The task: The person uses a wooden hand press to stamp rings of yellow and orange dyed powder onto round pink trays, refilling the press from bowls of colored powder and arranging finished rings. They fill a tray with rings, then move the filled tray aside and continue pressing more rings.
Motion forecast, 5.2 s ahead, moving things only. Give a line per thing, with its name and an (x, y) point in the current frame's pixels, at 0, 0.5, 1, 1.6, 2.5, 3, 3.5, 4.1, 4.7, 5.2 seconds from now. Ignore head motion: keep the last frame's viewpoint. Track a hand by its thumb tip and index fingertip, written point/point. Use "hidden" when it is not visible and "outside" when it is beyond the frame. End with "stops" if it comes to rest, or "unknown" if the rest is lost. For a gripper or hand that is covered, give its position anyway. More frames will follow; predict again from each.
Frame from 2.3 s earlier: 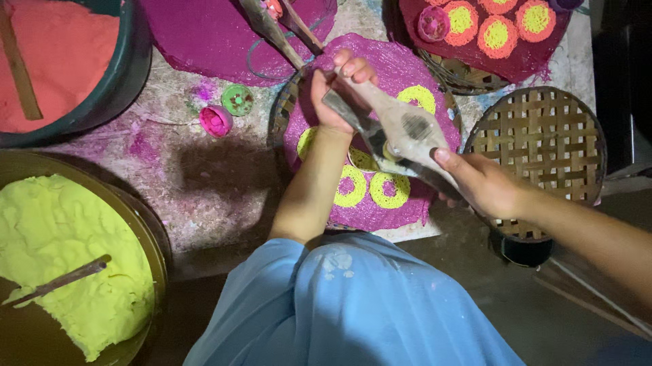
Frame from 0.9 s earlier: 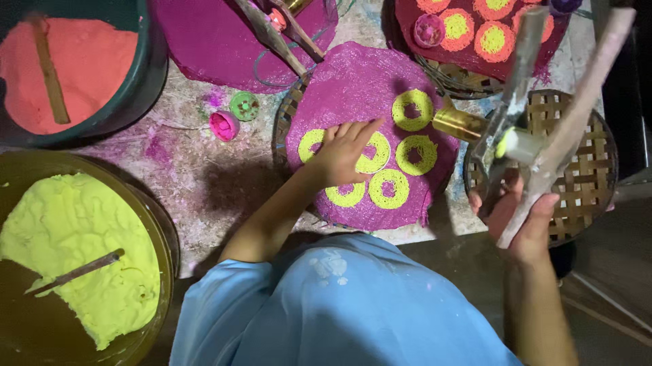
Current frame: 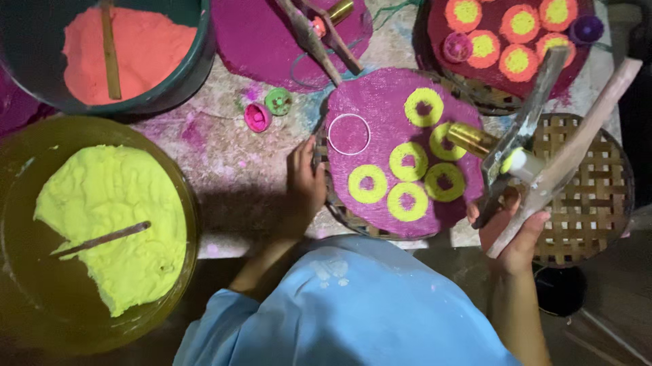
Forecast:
wooden hand press with yellow dough: (535, 171) (513, 175) (484, 162) (383, 120) (358, 121) (464, 106) (532, 163) (523, 167) (395, 86) (410, 89)
thin white ring mold: (348, 134) (351, 140) (356, 146) (352, 146) (352, 146) (352, 146) (362, 127) (383, 115) stops
left hand: (321, 163)/(314, 138) (348, 162)/(349, 157) (341, 168)/(348, 159) (278, 63)/(306, 74) (273, 67)/(291, 79) (362, 134)/(356, 94) (357, 152)/(361, 91) (388, 120)/(388, 69) (308, 29)/(336, 49) (335, 39)/(354, 57)
right hand: (555, 216)/(506, 185) (531, 221)/(489, 210) (500, 206)/(462, 181) (411, 137)/(423, 160) (379, 137)/(391, 149) (490, 131)/(475, 162) (555, 206)/(496, 187) (544, 208)/(492, 190) (424, 97)/(431, 119) (433, 99)/(447, 114)

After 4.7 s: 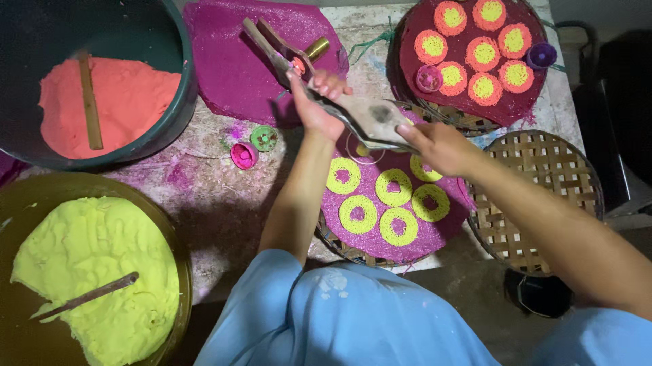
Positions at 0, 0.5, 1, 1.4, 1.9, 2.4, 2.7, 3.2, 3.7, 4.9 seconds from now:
wooden hand press with yellow dough: (375, 119) (389, 120) (385, 131) (483, 129) (504, 183) (512, 194) (514, 190) (519, 197) (523, 199) (553, 202)
thin white ring mold: (365, 146) (365, 146) (365, 146) (367, 146) (367, 145) (364, 144) (363, 143) (364, 144) (365, 145) (261, 162)
left hand: (287, 72)/(316, 88) (313, 77)/(333, 93) (312, 81)/(333, 97) (383, 156)/(387, 126) (378, 162)/(381, 147) (377, 121)/(382, 123) (362, 125)/(364, 123) (350, 130)/(362, 125) (364, 158)/(366, 112) (276, 179)/(232, 131)
right hand: (403, 128)/(411, 147) (412, 130)/(426, 141) (408, 138)/(417, 149) (508, 159)/(479, 183) (522, 217)/(479, 215) (527, 230)/(486, 226) (524, 228)/(484, 223) (527, 235)/(486, 227) (530, 237)/(493, 227) (530, 224)/(534, 239)

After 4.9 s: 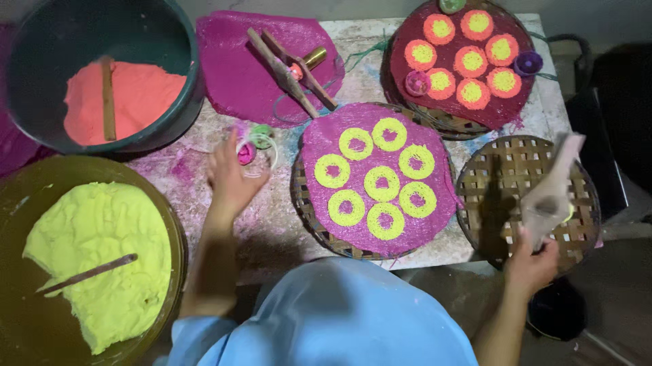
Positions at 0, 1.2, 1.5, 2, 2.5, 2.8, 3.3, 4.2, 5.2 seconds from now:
wooden hand press with yellow dough: (545, 206) (510, 211) stops
wooden hand press with orange dough: (290, 73) (276, 24) (344, 151) (354, 149) (350, 161) (378, 192) (373, 192) (419, 212) (413, 164)
thin white ring mold: (257, 157) hidden hidden (248, 209) stops
left hand: (271, 174)/(231, 127) (260, 155)/(237, 122) (225, 82)/(285, 64) (272, 95)/(297, 105) (263, 97)/(296, 107) (297, 131)/(321, 143) (291, 131)/(318, 146) (354, 143)/(373, 161) (350, 101)/(370, 115)
right hand: (523, 228)/(528, 244) (295, 72)/(312, 80) (381, 159)/(365, 183) (372, 167)/(387, 191) (376, 180)/(375, 204) (405, 208)/(415, 238) (394, 209)/(403, 223) (440, 233)/(443, 249) (430, 185)/(432, 199)

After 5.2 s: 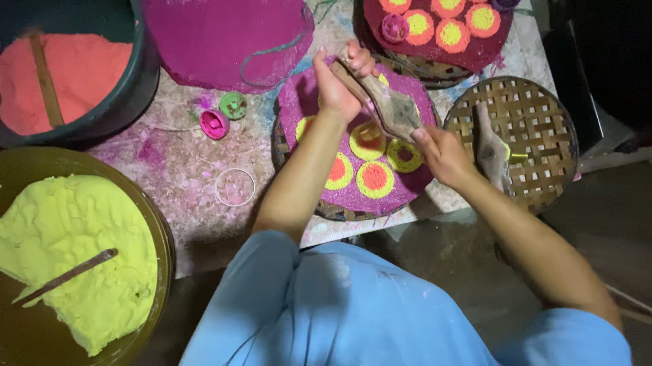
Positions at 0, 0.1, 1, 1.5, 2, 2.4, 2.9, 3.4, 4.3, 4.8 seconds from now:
wooden hand press with orange dough: (397, 112) (400, 115) (297, 213) (126, 341) outside outside outside outside outside outside
flat wooden spatula: (46, 79) (46, 79) (46, 79) (46, 79) (46, 79) (48, 42) outside outside outside (50, 63)
left hand: (325, 49)/(349, 61) (334, 62)/(370, 71) (299, 222)/(292, 197) outside/(93, 365) (26, 213)/(49, 201) (28, 176)/(46, 172) (15, 183)/(34, 176) (1, 167)/(19, 162) (19, 141)/(35, 130) (0, 137)/(21, 135)
right hand: (417, 130)/(419, 145) (420, 134)/(423, 154) (352, 210)/(358, 150) (179, 309)/(202, 278) outside (35, 68)/(41, 58) outside outside (35, 57)/outside (63, 73)/(37, 55)

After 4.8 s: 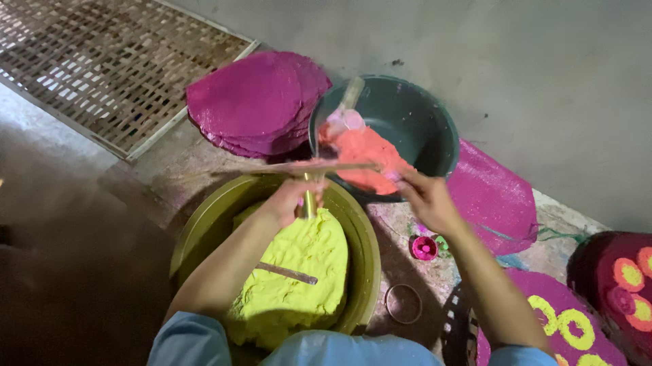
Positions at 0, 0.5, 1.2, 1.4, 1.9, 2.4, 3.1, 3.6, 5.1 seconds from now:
wooden hand press with orange dough: (321, 158) (311, 113) (282, 126) (308, 172) (303, 227) (267, 193) (307, 226) (295, 231) (268, 157)
flat wooden spatula: (385, 173) (382, 165) (377, 156) (374, 186) (326, 245) (293, 242) (331, 236) (318, 250) (419, 218)
left hand: (320, 183)/(324, 186) (330, 121)/(326, 115) (295, 139)/(281, 124) (326, 193)/(310, 147) (314, 244)/(314, 229) (286, 205)/(274, 179) (318, 240)/(317, 200) (304, 244)/(305, 230) (280, 185)/(282, 187)
right hand: (395, 187)/(390, 169) (371, 131)/(369, 130) (396, 158)/(385, 157) (394, 191)/(381, 194) (370, 263)/(342, 242) (332, 263)/(321, 236) (346, 248)/(343, 236) (369, 271)/(354, 247) (406, 133)/(412, 102)

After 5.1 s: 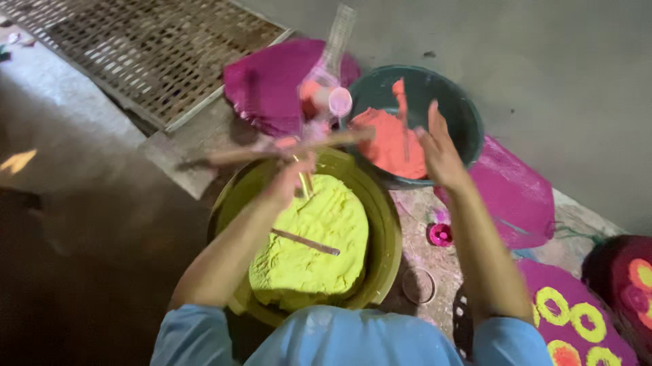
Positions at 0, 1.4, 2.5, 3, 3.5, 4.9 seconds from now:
wooden hand press with orange dough: (301, 137) outside outside outside outside outside
woven tray with pink mesh liner: (562, 330) outside (539, 352) stops
left hand: (310, 165)/(311, 168) (480, 363)/(459, 308) (592, 355)/(638, 351) (537, 304)/(555, 315) (567, 306)/(586, 320) (638, 312)/outside
right hand: (441, 116)/(447, 89) outside outside outside outside outside

